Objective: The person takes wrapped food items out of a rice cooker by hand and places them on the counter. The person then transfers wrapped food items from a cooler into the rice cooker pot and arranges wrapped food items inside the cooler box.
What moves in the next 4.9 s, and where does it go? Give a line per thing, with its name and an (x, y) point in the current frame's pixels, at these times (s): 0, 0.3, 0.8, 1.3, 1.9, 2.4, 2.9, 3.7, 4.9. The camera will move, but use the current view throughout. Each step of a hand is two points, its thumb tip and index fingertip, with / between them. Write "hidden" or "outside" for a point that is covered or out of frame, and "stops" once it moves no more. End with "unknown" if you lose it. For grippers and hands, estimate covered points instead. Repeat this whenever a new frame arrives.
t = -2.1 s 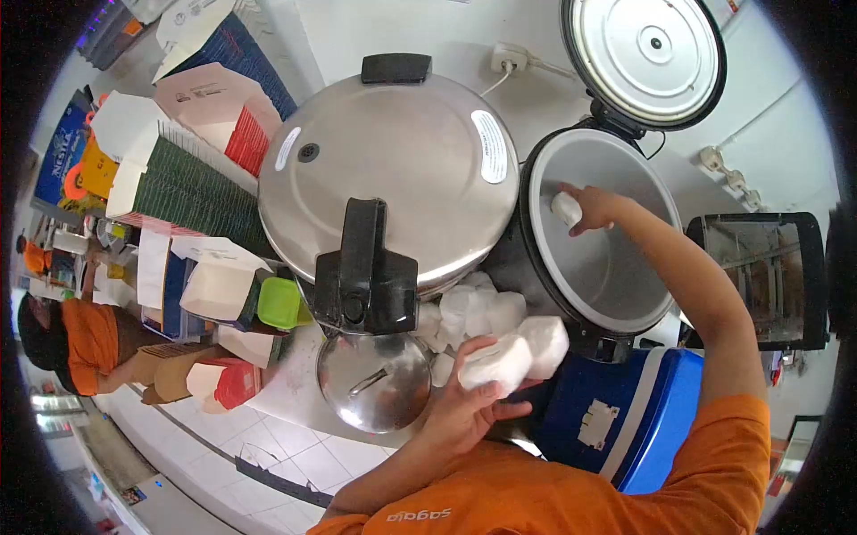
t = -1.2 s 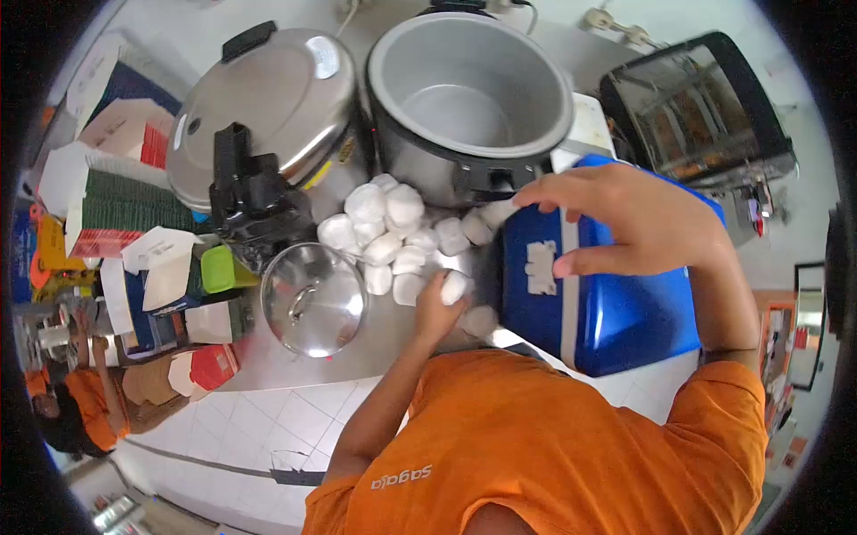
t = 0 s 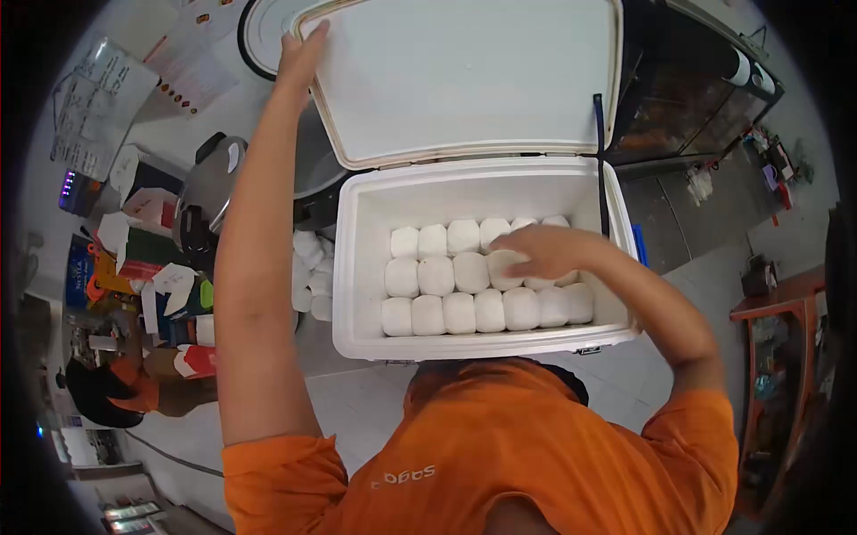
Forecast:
bunch of white wrapped food portions: (435, 276) (435, 276) (469, 271) (448, 283) (277, 203) (305, 173) (338, 198) stops
bunch of white wrapped food portions: (506, 269) (506, 269) (540, 269) (531, 302) (514, 306) (496, 258) (321, 147) (310, 159) (319, 173)
left hand: (325, 24)/(314, 34) (464, 213)/(455, 183) (464, 289)/(461, 265) (441, 300)/(442, 282) (270, 231)/(284, 196) (303, 182)/(315, 177) (343, 201)/(359, 193) (151, 290)/(155, 273) (481, 311)/(513, 302)
right hand: (507, 273)/(496, 250) (501, 288)/(504, 254) (542, 294)/(534, 273) (539, 309)/(522, 301) (513, 335)/(494, 287) (499, 273)/(489, 245) (304, 163)/(338, 128) (301, 164)/(312, 160) (560, 281)/(554, 270)

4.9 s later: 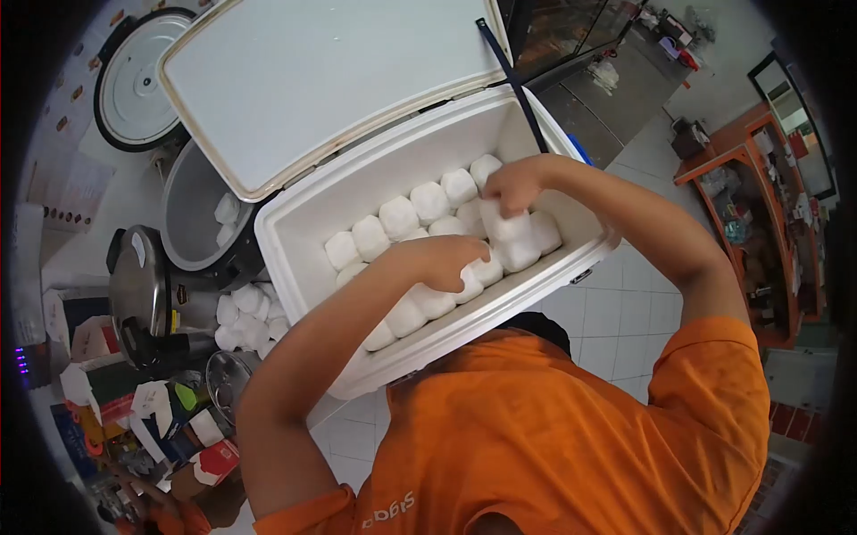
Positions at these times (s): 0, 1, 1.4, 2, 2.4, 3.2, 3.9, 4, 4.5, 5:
bunch of white wrapped food portions: (462, 281) (441, 295) (290, 268) (276, 191) (268, 179) (278, 189) (278, 189) (278, 189) (278, 189) hidden
bunch of white wrapped food portions: (509, 225) (536, 240) (536, 243) (514, 233) (466, 222) (129, 222) (240, 182) (245, 185) (247, 178) (247, 178)
white wrapped food portion: hidden hidden hidden hidden hidden (135, 251) (120, 380) (127, 379) (160, 212) (257, 196)
left hand: (453, 284)/(480, 260) (452, 312)/(444, 292) (273, 321)/(288, 264) (268, 177)/(283, 185) (259, 183)/(268, 182) (129, 228)/(142, 223) (126, 390)/(114, 372) (127, 392)/(119, 373) (159, 217)/(155, 191) (257, 200)/(249, 194)
right hand: (517, 220)/(505, 211) (540, 250)/(519, 240) (538, 256)/(520, 238) (506, 229)/(507, 231) (495, 191)/(465, 196) (121, 212)/(133, 209) (244, 189)/(245, 175) (250, 185)/(249, 175) (148, 169)/(150, 164) (434, 298)/(421, 236)

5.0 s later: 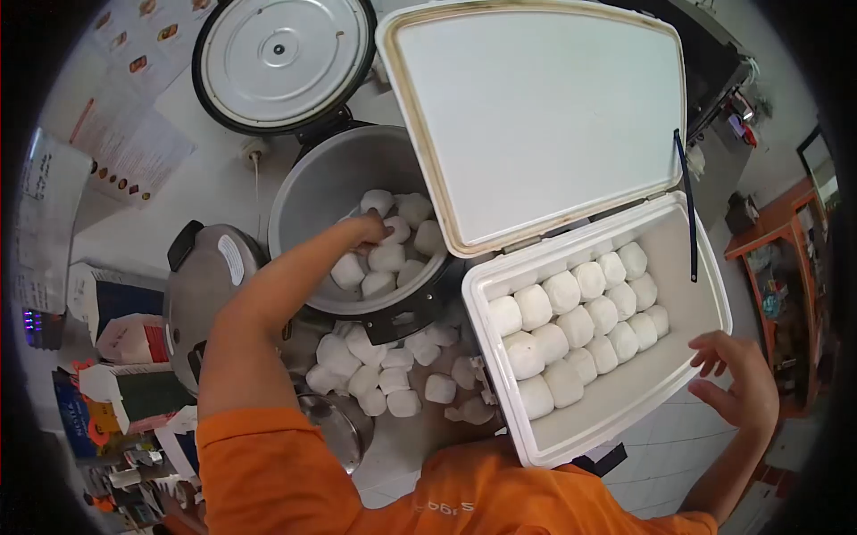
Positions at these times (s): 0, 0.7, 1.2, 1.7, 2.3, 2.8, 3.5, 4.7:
bunch of white wrapped food portions: hidden hidden hidden (608, 314) (611, 322) (605, 328) (677, 250) (318, 203)
bunch of white wrapped food portions: hidden hidden hidden hidden hidden (580, 375) (618, 375) (327, 474)
left hand: (394, 236)/(376, 224) (429, 237)/(425, 228) (384, 229)/(382, 224) (531, 402)/(531, 379) (532, 362)/(534, 349) (608, 376)/(574, 359) (621, 412)/(608, 353) (332, 503)/(328, 454)
right hand: (692, 390)/(697, 347) (695, 393)/(701, 371) (693, 358)/(696, 343) (636, 314)/(616, 298) (616, 325)/(611, 309) (606, 318)/(592, 314) (713, 241)/(663, 227) (299, 190)/(313, 190)

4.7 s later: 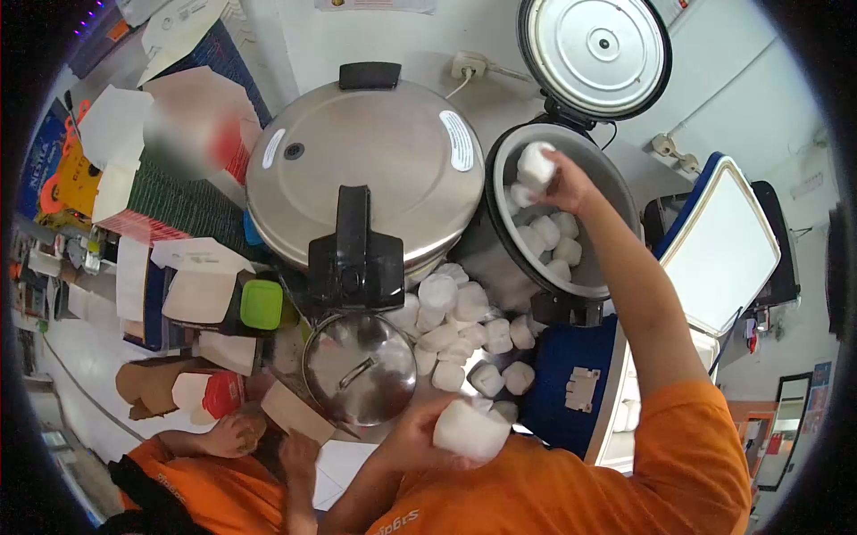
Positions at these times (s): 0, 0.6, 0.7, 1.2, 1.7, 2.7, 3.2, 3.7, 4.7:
bunch of white wrapped food portions: (536, 167) (531, 190) (543, 175) hidden hidden hidden hidden hidden hidden
bunch of white wrapped food portions: (470, 431) (471, 418) (477, 423) (609, 247) (565, 248) hidden hidden hidden hidden
bunch of white wrapped food portions: hidden hidden hidden hidden hidden (627, 416) (627, 409) (672, 421) (691, 424)
left hand: (466, 468)/(476, 407) (470, 448)/(475, 402) (478, 449)/(480, 401) (606, 272)/(598, 211) (558, 254)/(552, 247) (597, 441)/(595, 420) (640, 420)/(630, 386) (644, 423)/(634, 396) (687, 407)/(681, 396)
right hand: (548, 149)/(538, 155) (528, 175)/(534, 190) (542, 165)/(545, 179) (741, 249)/(740, 183) (709, 418)/(713, 405) (630, 427)/(621, 402) (631, 421)/(618, 411) (674, 437)/(662, 418) (707, 444)/(706, 426)

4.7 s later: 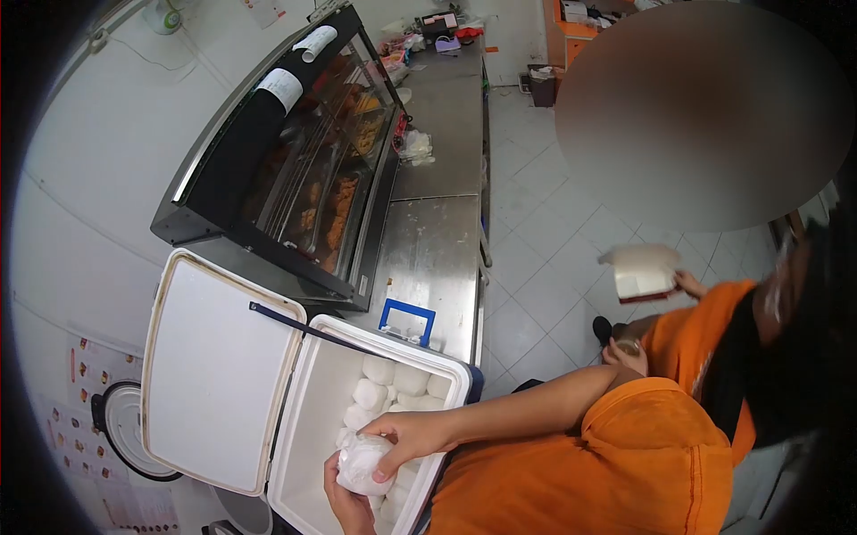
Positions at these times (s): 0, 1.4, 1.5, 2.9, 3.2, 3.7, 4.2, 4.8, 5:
bunch of white wrapped food portions: (366, 464) (362, 450) (367, 445) (205, 527) (235, 492) (240, 482) outside hidden hidden
left hand: (341, 468)/(344, 451) (351, 472)/(331, 449) (344, 477)/(327, 450) unknown
right hand: (376, 477)/(354, 463) (379, 449)/(348, 441) (391, 429)/(349, 432) (195, 527)/(201, 517) (226, 495)/(230, 485) (242, 487)/(245, 474) outside (447, 412)/(436, 413) (446, 408)/(432, 407)

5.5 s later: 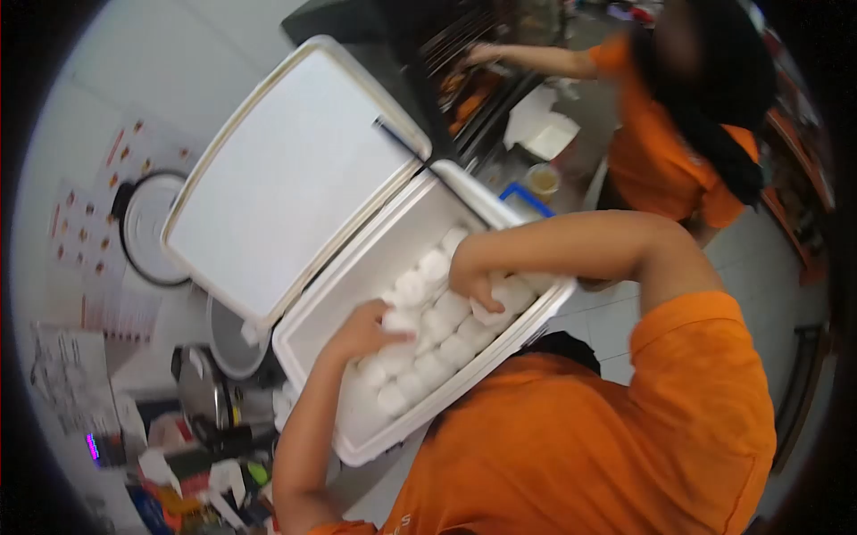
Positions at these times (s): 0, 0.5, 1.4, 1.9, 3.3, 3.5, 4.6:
bunch of white wrapped food portions: (498, 302) (411, 276) (424, 262) (431, 251) (185, 353) (223, 346) (203, 384)
white wrapped food portion: hidden hidden (406, 378) (387, 371) (264, 351) stops
left hand: (408, 336)/(395, 318) (422, 355)/(440, 337) (380, 392)/(402, 374) (372, 389)/(388, 367) (260, 353)/(274, 339) (213, 336)/(218, 319) (295, 500)/(286, 482)
right hand: (507, 308)/(485, 293) (415, 278)/(402, 276) (438, 258)/(419, 255) (450, 243)/(430, 239) (181, 364)/(196, 346) (216, 356)/(231, 339) (237, 417)/(243, 412)

